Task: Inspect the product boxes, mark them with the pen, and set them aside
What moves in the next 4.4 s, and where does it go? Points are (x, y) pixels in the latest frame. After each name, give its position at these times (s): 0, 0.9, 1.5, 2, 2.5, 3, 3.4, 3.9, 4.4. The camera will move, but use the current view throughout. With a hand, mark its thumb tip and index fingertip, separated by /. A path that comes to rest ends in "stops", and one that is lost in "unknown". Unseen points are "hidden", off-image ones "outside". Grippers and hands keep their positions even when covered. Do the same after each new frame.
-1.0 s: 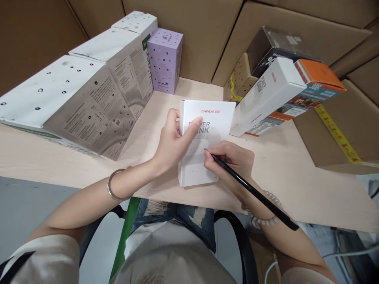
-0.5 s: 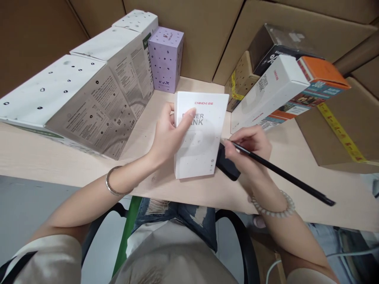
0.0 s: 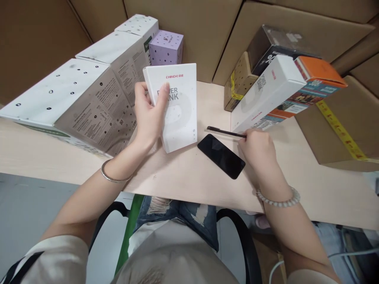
white power bank box: (175, 106) (172, 93) (181, 95) (183, 95) (182, 94) (183, 94) (183, 94) (184, 95) (188, 89)
black pen: (232, 133) (223, 132) stops
black smartphone: (221, 156) (206, 149) (223, 129) (217, 133) (214, 136) (219, 132) (220, 132) (220, 133) (202, 143)
left hand: (168, 79)/(156, 93) (162, 86)/(151, 81) (175, 95)/(162, 89) (176, 96)/(163, 89) (176, 98)/(163, 88) (176, 98)/(163, 88) (176, 98)/(163, 90) (178, 100)/(164, 92) (178, 113)/(170, 100)
right hand: (247, 140)/(240, 138) (214, 164)/(216, 146) (209, 158)/(235, 124) (204, 160)/(231, 124) (203, 163)/(231, 127) (207, 158)/(237, 125) (206, 158)/(237, 125) (206, 160)/(235, 126) (204, 159)/(209, 133)

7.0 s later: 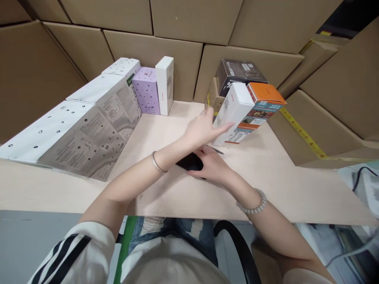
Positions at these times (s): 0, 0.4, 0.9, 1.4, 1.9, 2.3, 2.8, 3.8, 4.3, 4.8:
white power bank box: (233, 110) (221, 107) (164, 125) (176, 143) (176, 148) (178, 142) (172, 145) (171, 136) (161, 149) (169, 155)
black pen: (217, 150) (217, 150) (217, 150) (217, 150) (217, 150) (217, 150) (217, 150) (216, 144) (213, 144) (238, 166)
black smartphone: (191, 162) (191, 162) (200, 154) hidden hidden hidden hidden (201, 159) stops
left hand: (230, 122)/(212, 116) (215, 124)/(208, 119) (152, 117)/(153, 119) (176, 148)/(170, 139) (179, 152)/(172, 142) (189, 156)/(170, 126) unknown
right hand: (188, 172)/(187, 152) (190, 171)/(190, 153) (197, 163)/(205, 151) (186, 161)/(190, 160) (184, 165)/(184, 157) (177, 168)/(194, 165) (188, 156)/(194, 152) (214, 146)/(215, 146) (216, 146)/(217, 148) (209, 152)/(208, 153)

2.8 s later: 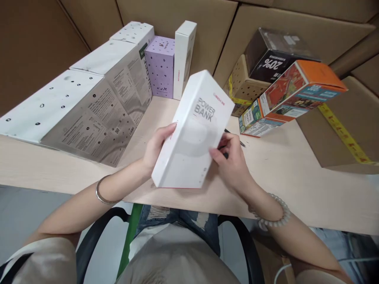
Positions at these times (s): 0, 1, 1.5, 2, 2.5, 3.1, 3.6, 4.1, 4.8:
white power bank box: (194, 133) (197, 121) (181, 135) (189, 143) (199, 148) (197, 148) (179, 127) (167, 109) (189, 124)
black pen: (233, 136) (234, 136) (230, 136) (281, 167) (251, 177) (246, 171) (256, 130) (234, 137) (228, 135)
right hand: (209, 147)/(212, 142) (231, 137)/(231, 138) (234, 138)/(233, 139) (240, 144)/(234, 145) (202, 158)/(207, 162) (201, 156)/(207, 160) (245, 139)/(246, 137) (246, 147)/(244, 149) (203, 145)/(200, 134)

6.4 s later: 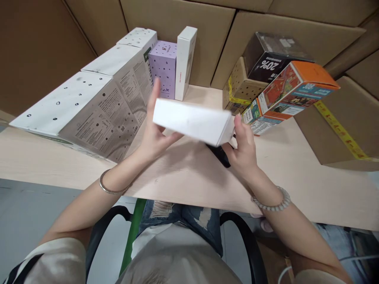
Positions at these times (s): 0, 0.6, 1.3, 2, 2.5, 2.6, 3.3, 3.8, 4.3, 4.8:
white power bank box: (193, 123) (191, 127) (171, 104) (171, 100) (172, 99) (172, 99) (172, 98) (197, 80) (196, 74) (198, 61)
black smartphone: (220, 155) (220, 155) (217, 145) (223, 133) (229, 137) (230, 138) (222, 134) (198, 155) (199, 150) (200, 142)
right hand: (220, 138)/(222, 114) (214, 142)/(206, 124) (216, 156)/(224, 144) (211, 157)/(236, 123) (213, 164)/(246, 129) (212, 164)/(245, 129) (211, 158)/(233, 123) (207, 169)/(199, 148) (206, 163)/(197, 142) (204, 155)/(200, 135)

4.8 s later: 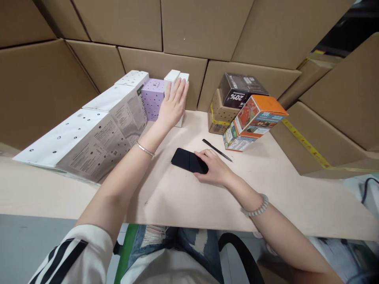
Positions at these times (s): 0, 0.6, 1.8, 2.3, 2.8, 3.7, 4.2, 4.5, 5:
black smartphone: (189, 161) (193, 161) (208, 167) stops
orange printed box: (261, 115) (261, 115) (196, 143) (197, 144) (210, 156) (203, 152) (194, 158) (192, 155) (198, 150)
left hand: (185, 105)/(189, 83) (197, 131)/(199, 117) (198, 167)/(179, 127) (198, 168)/(179, 131) (202, 185)/(204, 149) (187, 143)/(201, 147) unknown
right hand: (194, 173)/(190, 154) (201, 155)/(202, 151) (191, 164)/(210, 145) (192, 177)/(219, 137) (226, 142)/(206, 140) (226, 154)/(212, 139) (205, 163)/(209, 139) (199, 173)/(204, 143) (194, 176)/(202, 144)

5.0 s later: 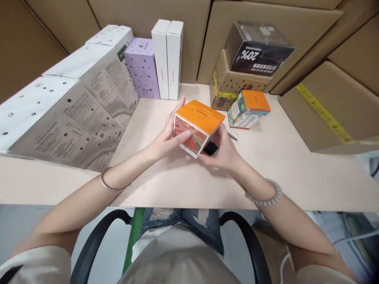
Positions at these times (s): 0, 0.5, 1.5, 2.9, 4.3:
black pen: (232, 136) (241, 139) (271, 148) (267, 150) (211, 123)
black smartphone: (211, 148) (211, 148) hidden hidden (201, 137)
orange printed box: (198, 128) (203, 134) (205, 137) (207, 138) (182, 112)
left hand: (189, 137)/(189, 105) (196, 148)/(196, 123) (199, 149)/(207, 133) (201, 151)/(206, 136) (185, 132)/(173, 104)
right hand: (194, 157)/(202, 121) (215, 136)/(215, 113) (212, 139)/(223, 142) (208, 133)/(222, 144) (207, 137)/(213, 129)

